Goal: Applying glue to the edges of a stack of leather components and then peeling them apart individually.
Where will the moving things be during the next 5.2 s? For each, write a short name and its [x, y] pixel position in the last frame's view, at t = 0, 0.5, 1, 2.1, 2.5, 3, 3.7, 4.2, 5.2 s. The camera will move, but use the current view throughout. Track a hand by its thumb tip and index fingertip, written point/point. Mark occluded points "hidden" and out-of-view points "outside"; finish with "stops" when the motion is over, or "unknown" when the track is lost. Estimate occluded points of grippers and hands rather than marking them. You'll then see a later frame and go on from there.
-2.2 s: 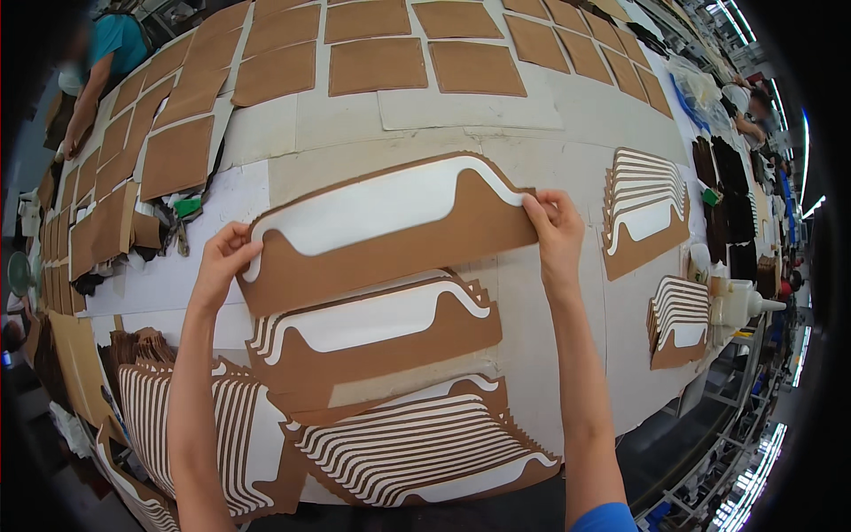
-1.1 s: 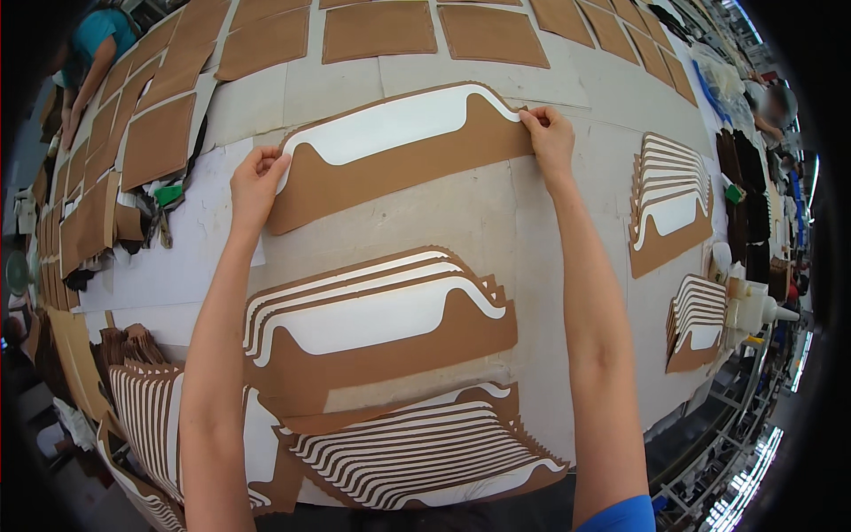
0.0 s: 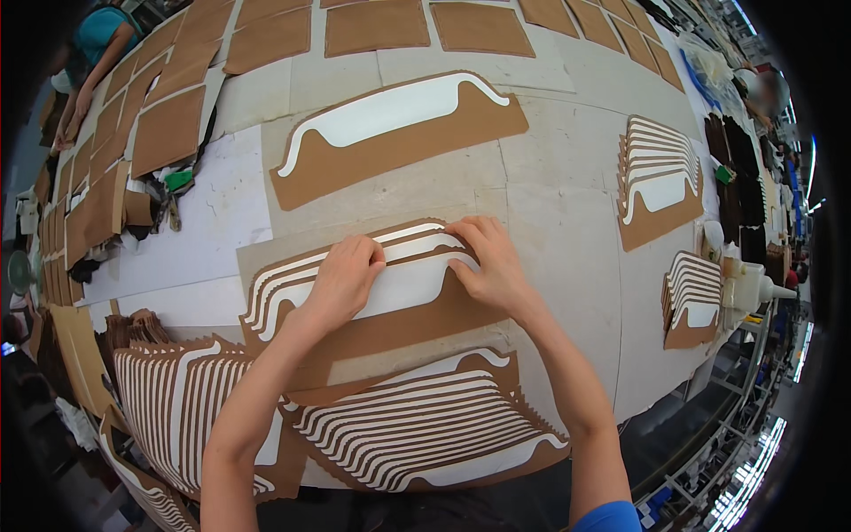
brown leather panel with white insert: [388, 306] [403, 258] [398, 145] [392, 145] [378, 105] stops
brown leather panel with white insert: [403, 247] [403, 247] [403, 247] [403, 247] [403, 247] [372, 306] [391, 240] [403, 151] [391, 156]
left hand: [378, 264]/[375, 259] [272, 284]/[265, 282] [285, 161]/[283, 157] [283, 167]/[277, 159] [332, 264]/[322, 237] [357, 265]/[349, 257] [267, 302]/[265, 293] [291, 184]/[292, 181] [284, 174]/[283, 177]
right hand: [456, 258]/[452, 230] [513, 220]/[515, 220] [498, 99]/[504, 91] [488, 103]/[496, 90] [459, 237]/[462, 223] [403, 250]/[403, 241] [479, 200]/[480, 188] [494, 107]/[498, 98] [484, 110]/[492, 98]

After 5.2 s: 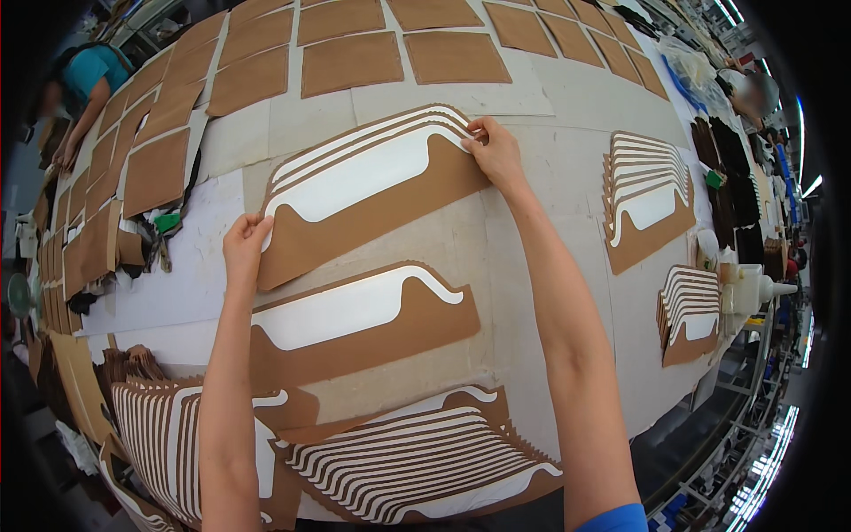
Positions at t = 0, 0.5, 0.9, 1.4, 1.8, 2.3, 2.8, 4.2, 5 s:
brown leather panel with white insert: [368, 198] [357, 157] stops
brown leather panel with white insert: [346, 329] [346, 329] [343, 355] [367, 304] [373, 213] [373, 207] [373, 212] [358, 169] [358, 169]
brown leather panel with white insert: [412, 407] [412, 407] [412, 407] [412, 407] [412, 407] [412, 407] [412, 407] [382, 291] [375, 224]
left hand: [269, 217]/[268, 219] [274, 263]/[259, 248] [325, 317]/[317, 286] [288, 328]/[294, 306] [285, 235]/[284, 226] [280, 226]/[280, 219] [282, 227]/[280, 221] [270, 320]/[273, 310] [272, 250]/[273, 255]
right hand: [465, 141]/[472, 129] [461, 288]/[470, 269] [449, 296]/[457, 285] [489, 241]/[493, 232] [483, 154]/[490, 138] [476, 157]/[484, 141] [475, 155]/[485, 141] [471, 219]/[470, 208] [464, 149]/[468, 142]

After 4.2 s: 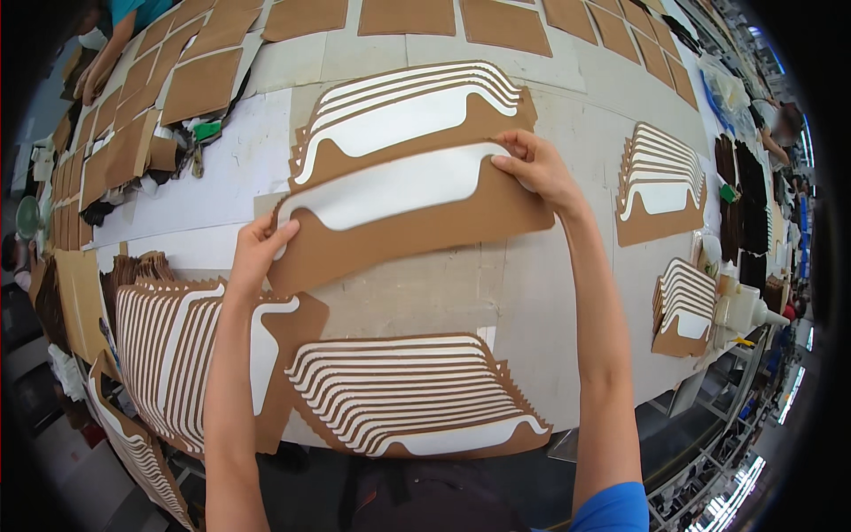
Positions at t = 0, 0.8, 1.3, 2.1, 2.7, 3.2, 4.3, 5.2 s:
brown leather panel with white insert: [406, 210] [405, 156] [405, 151] [396, 140] [396, 140] [396, 140] [396, 140] hidden
brown leather panel with white insert: [388, 343] [388, 343] [388, 343] [388, 343] [388, 343] [413, 377] [408, 174] [407, 163]
left hand: [295, 224]/[298, 217] [305, 164]/[304, 171] [303, 162]/[302, 172] [280, 187]/[266, 177] [358, 340]/[353, 330] [354, 374]/[352, 366] [306, 174]/[305, 164] [306, 160]/[301, 154]
right hand: [496, 158]/[496, 150] [496, 104]/[501, 99] [493, 101]/[498, 99] [505, 223]/[506, 212] [457, 331]/[461, 328] [472, 357]/[471, 354] [508, 126]/[510, 120] [500, 121]/[505, 118]

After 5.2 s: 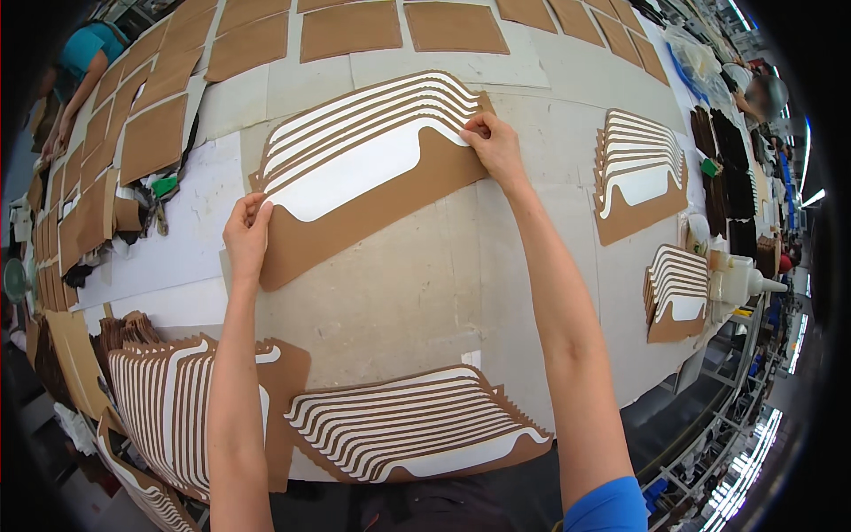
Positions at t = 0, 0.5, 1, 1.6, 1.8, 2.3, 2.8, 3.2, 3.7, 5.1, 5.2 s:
brown leather panel with white insert: [386, 386] [386, 386] [415, 385] [389, 326] [376, 283] [366, 206] [366, 203] [365, 207] [379, 241] stops
brown leather panel with white insert: [460, 463] [460, 463] [460, 463] [460, 463] [460, 463] [460, 463] [460, 463] [460, 463] [460, 463] [478, 400] [454, 377]
left hand: [267, 204]/[262, 197] [268, 226]/[254, 211] [383, 393]/[382, 386] [325, 365]/[317, 346] [300, 326]/[299, 312] [271, 230]/[272, 233] [267, 227]/[267, 236] [268, 228]/[266, 231] [362, 422]/[364, 414] [360, 430]/[360, 417] [341, 405]/[339, 394]
right hand: [463, 133]/[468, 129] [483, 196]/[489, 183] [459, 376]/[465, 362] [440, 263]/[444, 248] [451, 215]/[453, 198] [464, 141]/[468, 130] [457, 139]/[462, 132] [486, 136]/[496, 124] [548, 405]/[552, 398] [585, 391]/[588, 378] [575, 356]/[578, 340]

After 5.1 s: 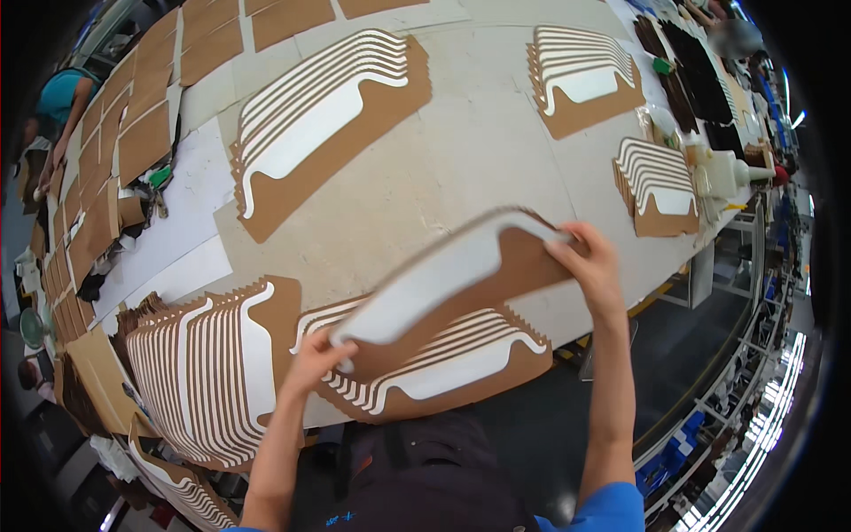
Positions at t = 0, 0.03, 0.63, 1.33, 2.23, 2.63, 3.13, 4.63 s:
brown leather panel with white insert: [445, 286] [416, 267] [314, 164] [320, 159] [318, 155] [318, 155] [318, 155] hidden
brown leather panel with white insert: [456, 380] [456, 380] [456, 380] [456, 380] [456, 380] [469, 386] [424, 315] [317, 173]
brown leather panel with white insert: hidden hidden hidden hidden hidden [455, 350] [409, 270] [385, 291]
left hand: [350, 352]/[349, 341] [327, 328]/[325, 320] [243, 205]/[247, 208] [246, 200]/[247, 211] [434, 381]/[439, 358] [412, 377]/[406, 375] [358, 305]/[365, 316] [239, 219]/[242, 218]
right hand: [548, 251]/[548, 240] [525, 217]/[526, 206] [397, 89]/[403, 87] [408, 91]/[418, 85] [540, 377]/[543, 375] [574, 377]/[579, 376] [541, 262]/[539, 269] [410, 101]/[417, 105]

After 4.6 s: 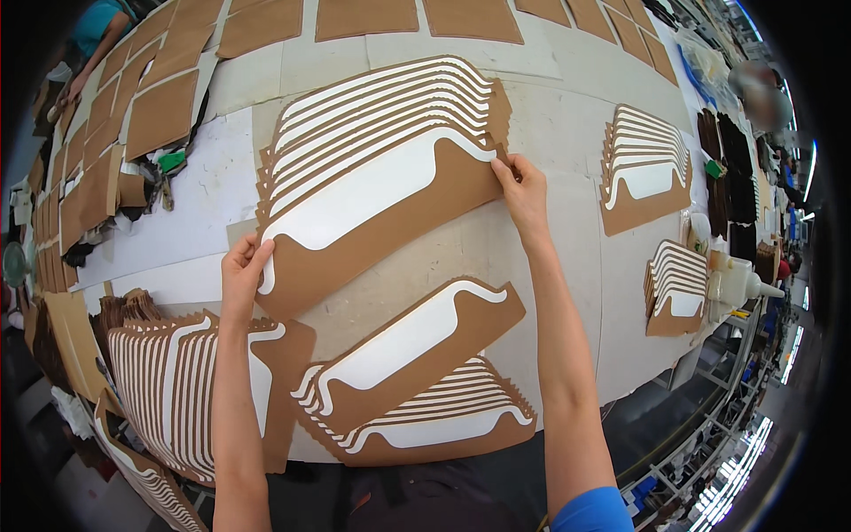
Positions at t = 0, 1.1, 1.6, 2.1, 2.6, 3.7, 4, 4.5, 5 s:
brown leather panel with white insert: [410, 356] [410, 356] [418, 349] [424, 342] [376, 225] [369, 222] stops
brown leather panel with white insert: [439, 440] [439, 440] [439, 440] [439, 440] [439, 440] [439, 440] [439, 440] [447, 436] [468, 420]
left hand: [269, 242]/[272, 241] [274, 227]/[267, 225] [387, 334]/[378, 305] [357, 391]/[360, 371] [276, 261]/[279, 258] [266, 256]/[258, 247] [380, 418]/[382, 409] [412, 438]/[415, 414] [368, 433]/[363, 425]
right hand: [493, 164]/[497, 168] [499, 165]/[510, 160] [501, 309]/[515, 299] [532, 298]/[557, 282] [493, 164]/[497, 159] [533, 244]/[542, 234] [535, 411]/[541, 404] [513, 454]/[520, 454] [586, 419]/[594, 415]

